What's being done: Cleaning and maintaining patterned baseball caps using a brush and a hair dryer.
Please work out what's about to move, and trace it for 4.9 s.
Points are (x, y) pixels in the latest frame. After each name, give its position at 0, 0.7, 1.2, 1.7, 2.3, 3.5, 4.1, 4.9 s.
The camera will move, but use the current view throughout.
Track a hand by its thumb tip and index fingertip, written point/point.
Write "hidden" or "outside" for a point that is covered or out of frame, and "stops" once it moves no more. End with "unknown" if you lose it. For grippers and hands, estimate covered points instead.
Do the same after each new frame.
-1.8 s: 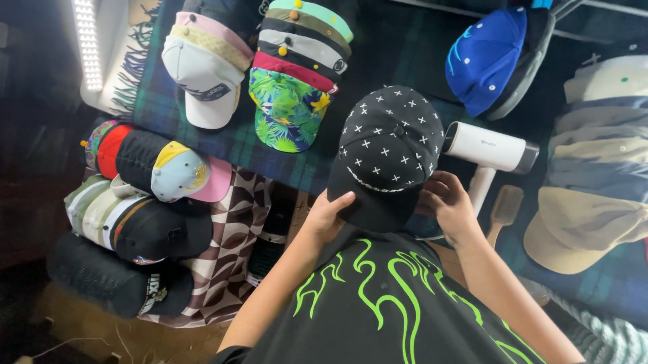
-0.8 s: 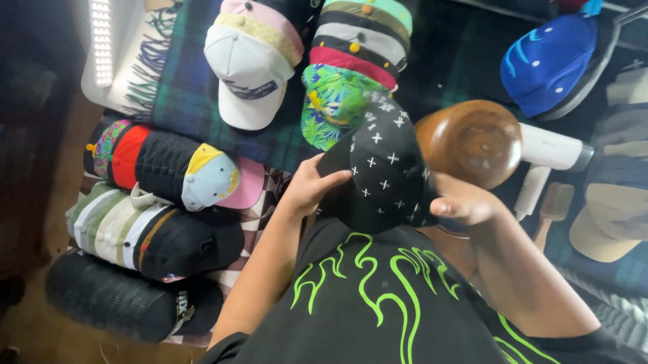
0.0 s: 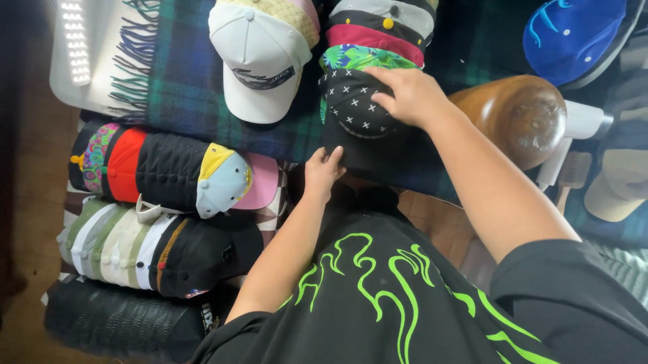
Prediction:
black cap with white crosses: (367, 116) (361, 138) (363, 152) (339, 138) (334, 140) (394, 167) (405, 160) (410, 163)
left hand: (339, 146)/(335, 147) (313, 139)/(316, 140) (325, 136)/(320, 132) (306, 122)/(301, 121) (303, 127)/(297, 122) (351, 140)/(345, 131) (349, 143)/(343, 133) (363, 151)/(359, 143)
right hand: (373, 97)/(365, 68) (372, 152)/(369, 147) (383, 182)/(371, 165) (391, 161)/(373, 135) (410, 170)/(391, 150) (422, 200)/(418, 212) (447, 136)/(429, 148) (454, 110)/(436, 134)

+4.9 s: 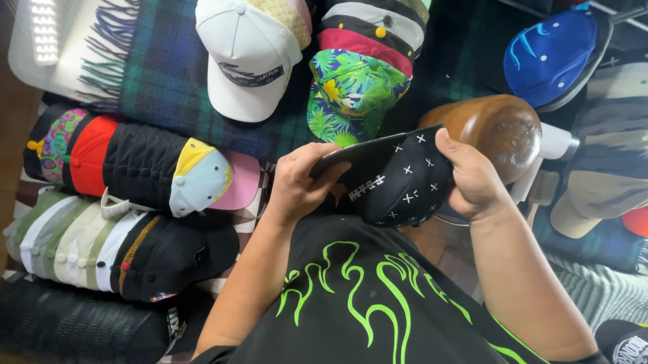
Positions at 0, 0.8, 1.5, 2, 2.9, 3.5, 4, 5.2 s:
black cap with white crosses: (393, 177) (381, 176) (342, 135) (352, 112) (353, 115) (338, 203) (325, 181) (339, 167)
left hand: (347, 162)/(344, 154) (342, 168)/(344, 163) (301, 143)/(301, 142) (319, 137)/(318, 156) (312, 134)/(303, 125) (295, 148)/(297, 139) (305, 147)/(307, 138) (323, 145)/(328, 135)
right hand: (438, 127)/(420, 150) (419, 140)/(416, 140) (394, 103)/(370, 111) (379, 99)/(384, 83) (400, 121)/(398, 112) (381, 197)/(368, 184) (408, 189)/(388, 176) (404, 239)/(401, 227)

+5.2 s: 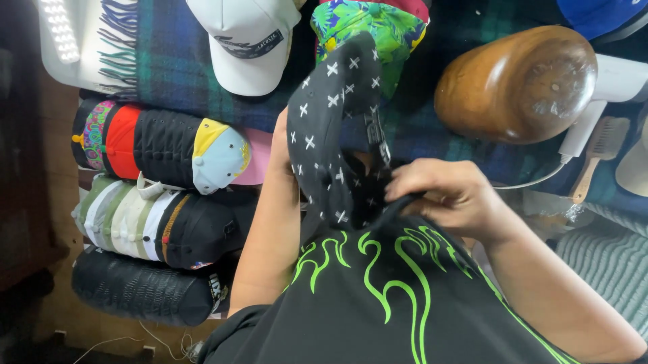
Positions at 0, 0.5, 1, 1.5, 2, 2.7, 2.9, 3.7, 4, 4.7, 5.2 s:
black cap with white crosses: (332, 136) (395, 191) (409, 170) (410, 159) (404, 141) (403, 141) (429, 154) (405, 86) (404, 75) (398, 72) (412, 77)
left hand: (320, 114)/(326, 103) (356, 133)/(366, 121) (361, 137)/(365, 123) (363, 127)/(367, 119) (361, 124)/(362, 118) (374, 147)/(372, 139) (393, 164)/(389, 156) (375, 75)/(374, 52) (367, 75)/(360, 41) (388, 85)/(393, 83) (401, 113)/(422, 82)
right hand: (398, 211)/(395, 198) (415, 191)/(400, 176) (499, 109)/(453, 114) (466, 103)/(420, 116) (443, 118)/(459, 98) (445, 126)/(449, 129) (453, 121)/(446, 127) (394, 141)/(398, 104) (432, 121)/(431, 100) (424, 120)/(414, 100) (459, 101)/(459, 73)

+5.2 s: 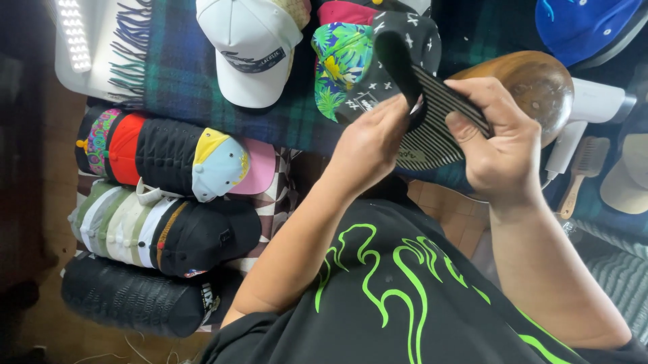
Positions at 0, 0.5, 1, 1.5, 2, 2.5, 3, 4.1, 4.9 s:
black cap with white crosses: (407, 89) (419, 95) (416, 105) (396, 111) (374, 121) (388, 124) (380, 125) (357, 90) (359, 87)
left hand: (397, 122)/(416, 94) (367, 141)/(424, 105) (420, 158)/(421, 118) (327, 122)/(350, 119) (350, 167)/(354, 115) (333, 140)/(337, 117) (312, 106)/(334, 104) (321, 103)/(312, 79) (364, 130)/(322, 96)
right hand: (449, 110)/(449, 85) (479, 97)/(487, 69) (460, 130)/(461, 112) (453, 178)/(433, 174) (414, 186)/(401, 185) (443, 144)/(432, 135) (435, 138)/(415, 128) (399, 106)/(407, 81) (405, 83)/(402, 80)

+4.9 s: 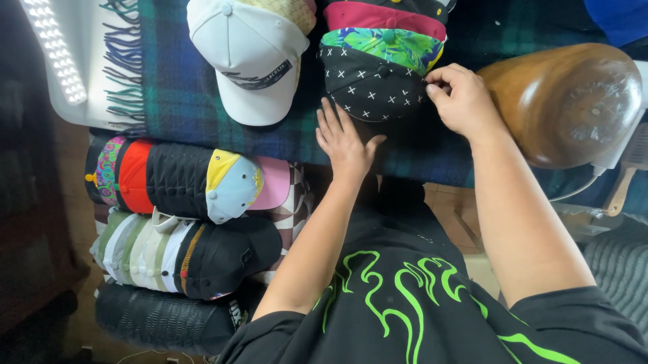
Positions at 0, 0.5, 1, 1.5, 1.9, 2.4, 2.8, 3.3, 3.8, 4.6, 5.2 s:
black cap with white crosses: (377, 93) (378, 89) (365, 123) (371, 138) (369, 123) (374, 119) (380, 109) (377, 97) (382, 95) (373, 87) (372, 94)
left hand: (384, 137)/(336, 106) (370, 132)/(333, 96) (312, 122)/(319, 115) (316, 128)/(323, 122) (319, 133)/(323, 128) (319, 129)/(322, 124) (335, 123)/(336, 118) (334, 111)/(324, 108) (342, 108)/(317, 79) (328, 38)/(317, 23) (312, 84)/(316, 77)
right hand: (430, 87)/(426, 82) (450, 83)/(429, 76) (415, 153)/(401, 151) (419, 149)/(402, 149) (432, 114)/(418, 92) (436, 97)/(431, 83) (430, 76)/(421, 79) (438, 70)/(433, 67) (427, 98)/(446, 74) (433, 51)/(454, 27) (392, 132)/(413, 104)

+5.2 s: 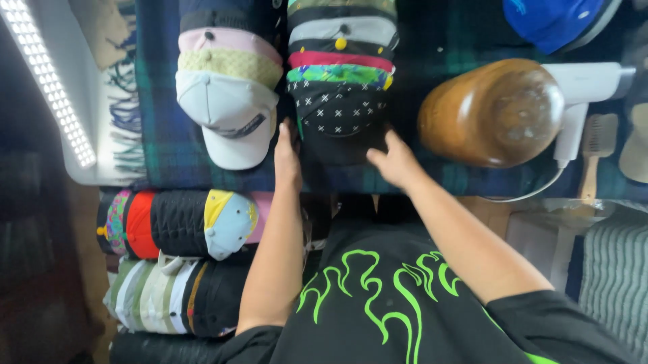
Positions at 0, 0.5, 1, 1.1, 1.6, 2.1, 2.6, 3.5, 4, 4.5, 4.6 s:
blue cap with black brim: (549, 20) (549, 20) (549, 20) (549, 20) outside outside (610, 170) (477, 116) (463, 115) (484, 125) (488, 125)
left hand: (285, 120)/(291, 113) (320, 155)/(298, 144) (380, 152)/(358, 141) (428, 142)/(421, 123) (545, 125)/(556, 90) (534, 109)/(469, 73) (510, 148)/(491, 148) (424, 117)/(396, 104) (405, 126)/(378, 120) (481, 194)/(472, 195) (468, 191)/(458, 190)
right hand: (367, 152)/(382, 125) (394, 184)/(389, 149) outside (605, 15)/outside outside outside (621, 137)/(575, 128) (549, 79)/(543, 66) (532, 85)/(522, 76) (590, 57)/(562, 43) (602, 51)/(576, 31)

